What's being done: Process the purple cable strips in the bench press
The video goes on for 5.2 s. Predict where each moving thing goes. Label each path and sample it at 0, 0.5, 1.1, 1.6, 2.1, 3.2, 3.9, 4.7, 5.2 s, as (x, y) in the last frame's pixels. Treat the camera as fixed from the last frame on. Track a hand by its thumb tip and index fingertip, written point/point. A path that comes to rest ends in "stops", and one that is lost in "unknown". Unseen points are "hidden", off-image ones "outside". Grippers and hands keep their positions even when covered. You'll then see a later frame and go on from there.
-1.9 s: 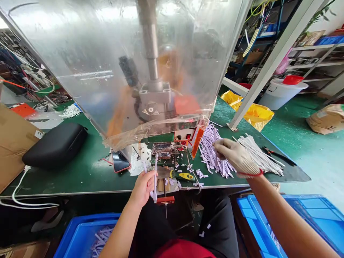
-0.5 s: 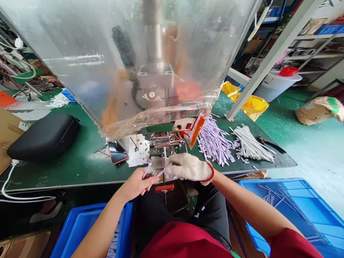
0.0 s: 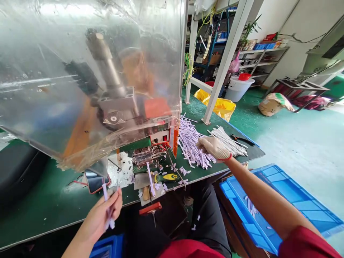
bundle of purple cable strips: (108, 206) (138, 177) (105, 208) (110, 209) (130, 198) (128, 189) (106, 212) (124, 202) (113, 200)
purple cable strip: (150, 178) (148, 181) (121, 207) (125, 212) (142, 199) hidden hidden hidden hidden
purple cable strip: hidden hidden (150, 183) (148, 182) (144, 179) (134, 184) (116, 216) (136, 197) hidden
left hand: (122, 192)/(124, 194) (149, 170)/(148, 176) (119, 197)/(123, 205) (126, 199)/(129, 208) (143, 199)/(141, 208) (138, 178)/(138, 187) (120, 201)/(123, 212) (138, 200)/(136, 210) (128, 189)/(128, 192)
right hand: (198, 141)/(196, 149) (195, 134)/(196, 135) (146, 171)/(152, 177) (144, 169)/(150, 174) (148, 191)/(150, 195) (203, 145)/(204, 148) (147, 171)/(152, 175) (148, 183)/(150, 181) (200, 153)/(199, 155)

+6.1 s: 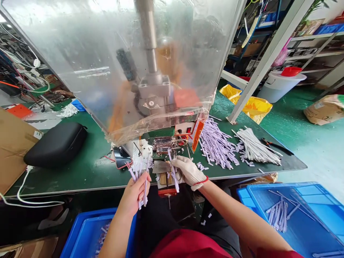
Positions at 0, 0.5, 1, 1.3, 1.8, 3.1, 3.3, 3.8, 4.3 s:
bundle of purple cable strips: (138, 183) (135, 188) (148, 178) (140, 181) (161, 166) (134, 191) (142, 184) (135, 179) hidden
purple cable strip: (146, 182) (145, 188) (161, 179) hidden hidden hidden hidden hidden hidden
purple cable strip: (173, 171) (170, 167) (170, 166) (170, 166) (170, 167) (149, 180) (159, 180) hidden hidden
left hand: (147, 172)/(149, 182) (146, 180)/(147, 190) (160, 182)/(157, 189) (155, 178)/(153, 184) (173, 161)/(171, 167) (148, 182)/(149, 189) (156, 184)/(151, 190) (147, 173)/(146, 176) unknown
right hand: (171, 161)/(174, 166) (168, 158)/(171, 161) (169, 169)/(171, 173) (202, 161)/(202, 166) (225, 145)/(226, 148) (167, 155)/(171, 160) (167, 168)/(170, 170) (213, 153)/(211, 155) (212, 152)/(213, 153)

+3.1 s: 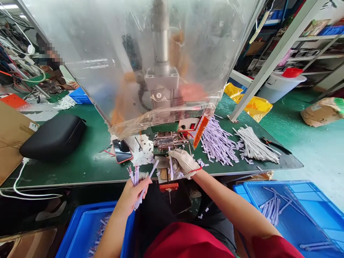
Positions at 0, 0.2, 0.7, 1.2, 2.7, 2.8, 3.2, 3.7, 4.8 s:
bundle of purple cable strips: (136, 185) (144, 178) (137, 173) hidden (151, 174) (151, 176) (150, 170) (160, 162) (137, 183)
purple cable strip: (150, 175) (161, 175) hidden hidden hidden hidden hidden hidden hidden
purple cable strip: (171, 164) (170, 161) (170, 161) hidden (164, 176) (167, 178) hidden hidden hidden
purple cable strip: hidden hidden hidden hidden (174, 159) (174, 159) (174, 159) (169, 161) (148, 179)
left hand: (150, 176)/(151, 184) (158, 179)/(153, 184) (150, 167)/(148, 171) unknown
right hand: (168, 151)/(172, 156) (170, 163)/(172, 165) (215, 150)/(213, 152) (214, 148)/(215, 150) (172, 170)/(174, 175) (174, 175)/(178, 183) (223, 143)/(224, 144) (223, 144)/(221, 150) (169, 154)/(171, 165)

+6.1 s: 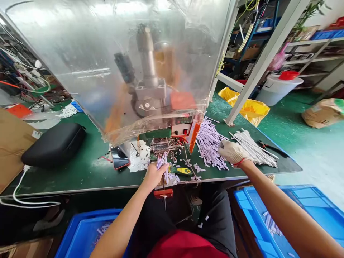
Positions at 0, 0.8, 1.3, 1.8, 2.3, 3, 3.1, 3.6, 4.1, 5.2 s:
bundle of purple cable strips: (130, 184) (131, 189) (132, 188) (148, 184) (156, 168) (131, 186) (130, 188) (133, 189) (147, 184) (151, 169)
purple cable strip: (158, 174) (139, 185) (141, 186) (162, 183) hidden hidden hidden hidden hidden hidden
purple cable strip: hidden (166, 169) (167, 168) (166, 167) (168, 168) (140, 182) (139, 185) (142, 186) (160, 181) hidden
purple cable strip: hidden hidden hidden hidden hidden (169, 174) (168, 171) (167, 169) (166, 162) (159, 164)
right hand: (219, 148)/(220, 148) (163, 159)/(168, 166) (164, 157)/(167, 163) (174, 171)/(177, 179) (205, 149)/(207, 151) (166, 159)/(169, 166) (165, 158)/(168, 164) (164, 155)/(167, 162) (166, 173)/(171, 178) (210, 140)/(209, 140)

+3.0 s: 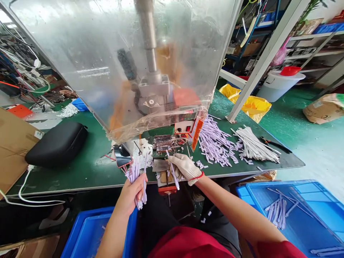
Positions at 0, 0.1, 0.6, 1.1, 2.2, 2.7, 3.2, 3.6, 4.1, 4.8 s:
bundle of purple cable strips: (135, 183) (134, 185) (138, 186) (151, 181) (154, 167) (133, 187) (134, 185) (138, 184) (153, 177) (164, 164)
purple cable strip: (145, 179) (144, 182) (147, 183) (165, 178) hidden hidden hidden hidden hidden hidden
purple cable strip: (173, 171) (171, 168) (171, 166) (170, 159) (163, 161) (143, 183) (143, 183) (146, 182) (164, 174) hidden
purple cable strip: hidden hidden hidden hidden hidden (218, 147) (170, 165) (170, 166) (169, 159) (171, 164)
left hand: (146, 173)/(146, 181) (145, 175)/(146, 183) (148, 176)/(148, 186) (162, 182)/(154, 190) (164, 161)/(162, 168) (144, 179)/(144, 189) (143, 177)/(145, 185) (148, 177)/(148, 189) (162, 177)/(154, 187) (172, 162)/(170, 169)
right hand: (169, 156)/(173, 163) (168, 155)/(171, 162) (167, 153)/(170, 159) (171, 170)/(175, 175) (213, 137)/(211, 137) (216, 142)/(212, 142) (167, 154)/(170, 160) (166, 154)/(170, 159) (167, 163)/(169, 168) (207, 142)/(210, 146)

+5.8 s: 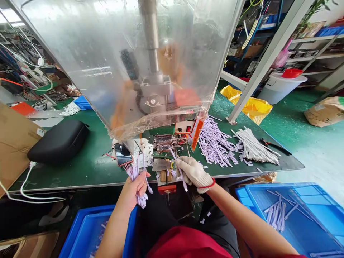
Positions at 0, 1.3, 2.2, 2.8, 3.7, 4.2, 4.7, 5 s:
bundle of purple cable strips: (137, 181) (145, 176) (165, 164) (142, 177) (140, 182) (145, 180) (167, 163) (154, 171)
purple cable strip: (146, 174) (159, 169) hidden hidden hidden hidden hidden hidden
purple cable strip: (179, 170) (169, 164) (172, 166) (150, 170) (153, 171) (162, 173) hidden hidden
purple cable strip: hidden hidden hidden (177, 168) (171, 163) (172, 164) (174, 166) (165, 162)
left hand: (146, 171)/(148, 176) (155, 174)/(152, 183) (172, 162)/(169, 166) (151, 167)/(149, 177) (152, 175)/(150, 183) (159, 176)/(155, 183) (174, 162)/(169, 167) (163, 163)/(159, 174)
right hand: (176, 161)/(179, 168) (169, 160)/(169, 162) (200, 140)/(202, 141) (175, 159)/(177, 166) (170, 156)/(173, 159) (203, 144)/(201, 147) (200, 142)/(201, 143) (209, 146)/(208, 148)

